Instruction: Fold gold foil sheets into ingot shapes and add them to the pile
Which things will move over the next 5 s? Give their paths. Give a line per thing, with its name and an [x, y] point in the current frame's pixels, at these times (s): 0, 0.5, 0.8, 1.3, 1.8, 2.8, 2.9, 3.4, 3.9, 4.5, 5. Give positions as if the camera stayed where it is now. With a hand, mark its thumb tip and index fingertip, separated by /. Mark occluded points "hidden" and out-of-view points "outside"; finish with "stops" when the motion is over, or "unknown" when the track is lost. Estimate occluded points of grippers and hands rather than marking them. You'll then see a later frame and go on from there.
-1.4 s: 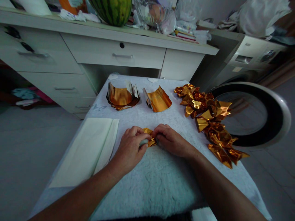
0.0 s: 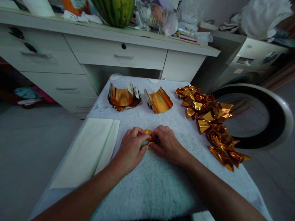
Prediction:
left hand: [145, 145]/[152, 140] [145, 145]/[151, 142] [145, 145]/[152, 141] [140, 149]/[150, 139] [135, 149]/[148, 137] [146, 144]/[147, 145] [144, 144]/[146, 143] [144, 144]/[144, 147] [144, 142]/[142, 146] [145, 143]/[142, 147] [144, 140]/[141, 147]
right hand: [151, 144]/[153, 141] [158, 145]/[153, 140] [163, 145]/[154, 141] [151, 148]/[151, 145] [152, 147]/[152, 148] [157, 143]/[155, 145] [157, 143]/[155, 145] [160, 145]/[158, 146] [159, 142]/[159, 145] [157, 139]/[160, 143] [157, 138]/[160, 143]

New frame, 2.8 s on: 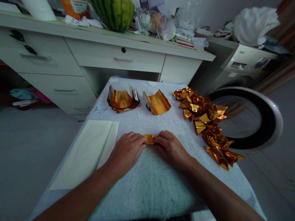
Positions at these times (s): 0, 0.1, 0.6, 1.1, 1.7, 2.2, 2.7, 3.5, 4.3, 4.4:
left hand: [144, 145]/[145, 146] [143, 145]/[145, 145] [142, 146]/[143, 148] [143, 143]/[141, 147] [144, 144]/[141, 148] [142, 141]/[140, 148] [141, 141]/[139, 148] [141, 141]/[138, 146] [139, 142]/[146, 140] [139, 142]/[146, 141]
right hand: [155, 145]/[154, 146] [156, 144]/[154, 146] [159, 146]/[157, 147] [157, 143]/[157, 146] [156, 140]/[158, 145] [155, 140]/[158, 144] [157, 139]/[159, 144] [156, 138]/[160, 142] [155, 139]/[151, 142] [153, 139]/[152, 142]

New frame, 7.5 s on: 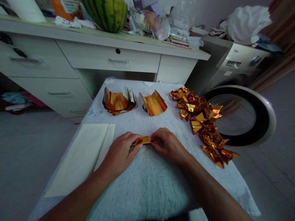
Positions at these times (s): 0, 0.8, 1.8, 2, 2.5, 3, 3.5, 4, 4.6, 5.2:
gold foil ingot: [146, 141] [145, 139] [150, 150] [149, 147] [149, 145] [149, 149] [149, 150] [149, 150] [150, 153] [150, 143]
left hand: [141, 143]/[143, 141] [140, 141]/[143, 138] [143, 152]/[148, 147] [143, 149]/[143, 146] [140, 147]/[142, 145] [141, 153]/[140, 152] [141, 154]/[140, 152] [142, 151]/[142, 151] [144, 153]/[141, 152] [138, 149]/[144, 152]
right hand: [154, 143]/[152, 142] [156, 142]/[152, 141] [157, 143]/[157, 142] [160, 137]/[159, 143] [160, 149]/[158, 145] [161, 152]/[157, 146] [161, 154]/[159, 149] [160, 153]/[158, 149] [159, 153]/[161, 147] [156, 139]/[158, 140]

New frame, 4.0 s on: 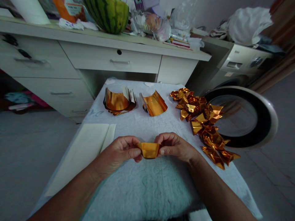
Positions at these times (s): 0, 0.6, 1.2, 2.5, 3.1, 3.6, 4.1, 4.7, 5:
gold foil ingot: [149, 150] [149, 153] [150, 144] [145, 142] [144, 143] [144, 144] [145, 141] [148, 140] [147, 137]
left hand: [142, 151]/[142, 151] [144, 153]/[141, 152] [138, 149]/[144, 152] [139, 140]/[141, 143] [139, 140]/[141, 141] [139, 141]/[141, 141] [138, 139]/[140, 138] [142, 141]/[143, 137] [137, 135]/[139, 131]
right hand: [160, 154]/[158, 149] [158, 153]/[161, 148] [156, 139]/[158, 141] [152, 141]/[151, 139] [151, 143]/[149, 141] [151, 142]/[149, 140] [153, 143]/[151, 137] [155, 139]/[156, 139] [156, 136]/[157, 137]

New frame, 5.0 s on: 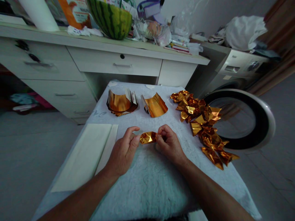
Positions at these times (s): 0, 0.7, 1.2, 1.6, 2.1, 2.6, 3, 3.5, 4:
gold foil ingot: [148, 138] [166, 122] hidden hidden hidden hidden hidden hidden hidden
gold foil sheet: [155, 106] [155, 106] [155, 106] [155, 106] [155, 106] [157, 106] [159, 107] [161, 107] [166, 106]
left hand: [138, 135]/[140, 131] [138, 136]/[138, 130] [141, 138]/[140, 131] [141, 139]/[141, 132] stops
right hand: [156, 136]/[158, 137] [171, 125]/[175, 124] [193, 116]/[200, 112] [176, 120]/[177, 118] [165, 119]/[166, 117] [168, 109]/[167, 112] [171, 110]/[168, 110] [176, 106]/[176, 107] [180, 104]/[180, 105]

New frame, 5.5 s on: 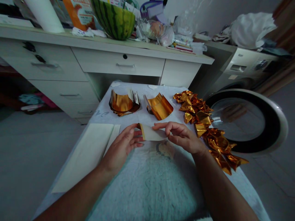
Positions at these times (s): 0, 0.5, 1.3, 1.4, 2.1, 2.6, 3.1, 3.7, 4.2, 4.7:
gold foil sheet: [152, 132] [145, 153] [150, 143] [150, 143] [151, 140] [151, 141] [151, 141] [151, 141] [149, 142] [150, 143]
left hand: [134, 129]/[139, 126] [141, 139]/[137, 125] [142, 136]/[142, 131] [135, 131]/[141, 132] [143, 138]/[140, 142] [142, 135]/[141, 139] [141, 136]/[141, 139] [141, 135]/[142, 138] [140, 138]/[141, 141] [137, 140]/[138, 143]
right hand: [169, 138]/[170, 138] [163, 158]/[163, 157] [157, 135]/[161, 135] [157, 134]/[161, 134] [158, 133]/[158, 130] [158, 132]/[162, 134] [158, 133]/[161, 134] [158, 133]/[161, 134] [155, 135]/[157, 129] [158, 136]/[158, 130]

